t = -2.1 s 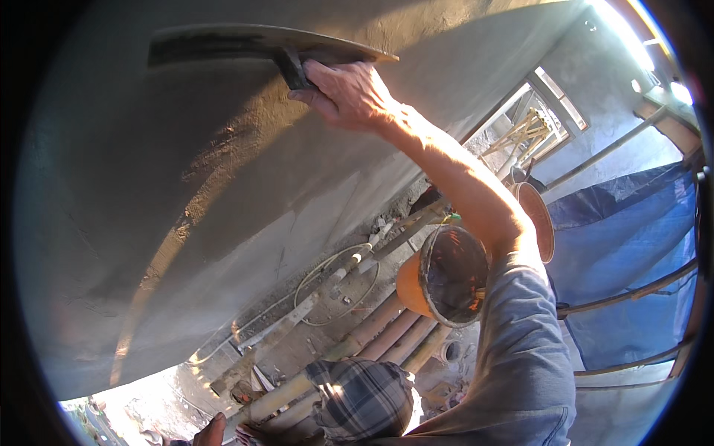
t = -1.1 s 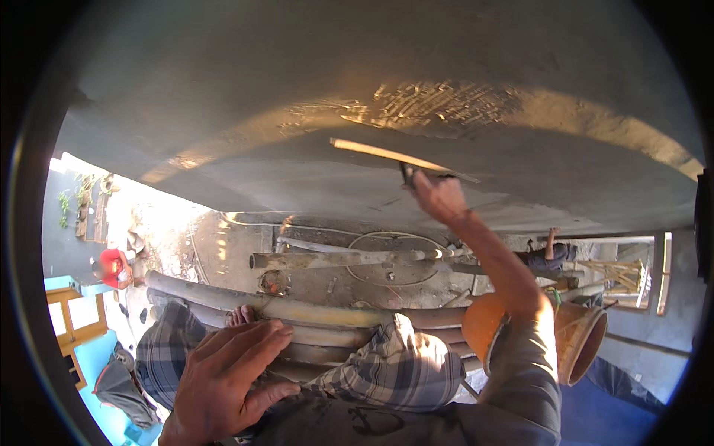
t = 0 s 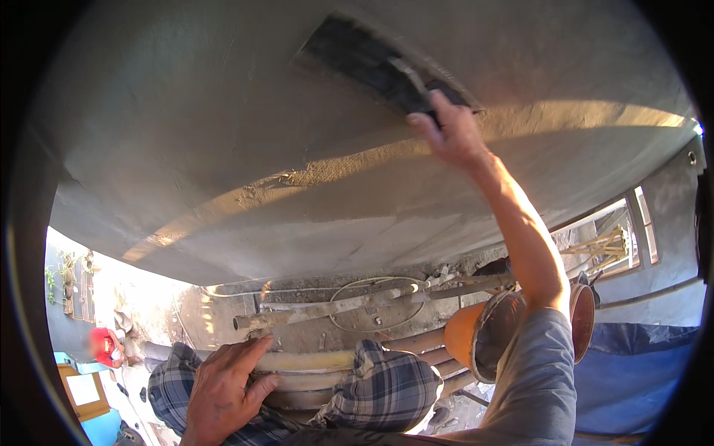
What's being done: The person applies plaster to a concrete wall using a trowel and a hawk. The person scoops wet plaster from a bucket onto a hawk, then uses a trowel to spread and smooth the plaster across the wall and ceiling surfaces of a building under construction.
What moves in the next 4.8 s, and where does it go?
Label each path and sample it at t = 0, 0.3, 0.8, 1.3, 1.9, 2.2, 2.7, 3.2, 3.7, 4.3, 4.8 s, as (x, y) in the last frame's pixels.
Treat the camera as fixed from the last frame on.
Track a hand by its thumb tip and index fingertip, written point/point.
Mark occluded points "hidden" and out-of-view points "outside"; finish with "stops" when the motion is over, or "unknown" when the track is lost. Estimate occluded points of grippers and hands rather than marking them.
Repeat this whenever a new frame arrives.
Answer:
rectangular steel plastering trowel: (390, 70) (479, 54) (498, 51) (306, 216) (435, 65) (474, 79) (288, 221) (370, 169) (261, 204) (271, 207) (198, 154)
left hand: (284, 382)/(266, 342) (278, 382)/(263, 342) (284, 372)/(270, 333) (276, 402)/(257, 357) (288, 401)/(274, 356) (287, 414)/(275, 366) (261, 439)/(241, 396) (273, 433)/(262, 381) (259, 436)/(250, 394) outside/(255, 399) outside/(235, 411)
right hand: (420, 113)/(440, 106) (465, 118)/(474, 111) (487, 97)/(500, 96) (328, 227)/(325, 221) (435, 117)/(447, 106) (444, 134)/(456, 126) (301, 238)/(299, 229) (363, 203)/(367, 198) (275, 225)/(275, 217) (266, 221)/(261, 213) (217, 188)/(227, 178)

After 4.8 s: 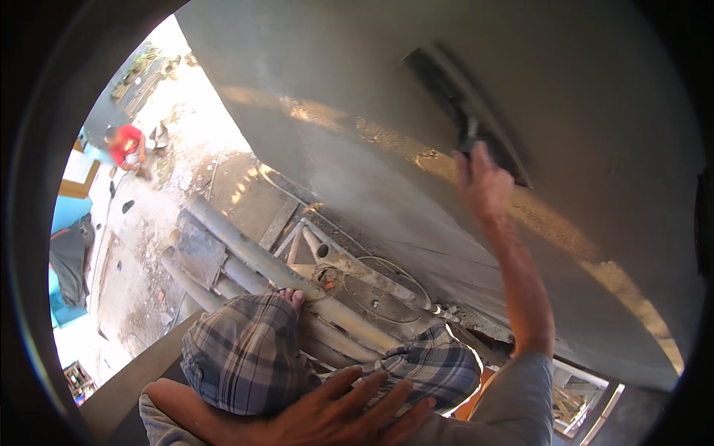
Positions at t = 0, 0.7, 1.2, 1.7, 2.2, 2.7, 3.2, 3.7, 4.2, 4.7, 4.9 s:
rectangular steel plastering trowel: (464, 111) (568, 215) (473, 211) (674, 290) (446, 234) (514, 245) (660, 270) (403, 187) (543, 145) (454, 196) (540, 179)
left hand: outside/(435, 408) (390, 412)/(426, 373) (391, 416)/(418, 376) (428, 377)/(441, 339) (400, 386)/(413, 345) (408, 383)/(429, 346) (423, 385)/(438, 346) outside/(420, 405) outside/(427, 397) (387, 445)/(420, 399) (398, 431)/(436, 392)
right hand: (457, 156)/(472, 157) (543, 247)/(549, 243) (467, 233)/(476, 229) (650, 293)/(651, 294) (449, 254)/(449, 241) (508, 263)/(514, 261) (624, 280)/(628, 282) (411, 211)/(411, 202) (523, 190)/(531, 186) (453, 223)/(460, 214) (530, 224)/(543, 214)

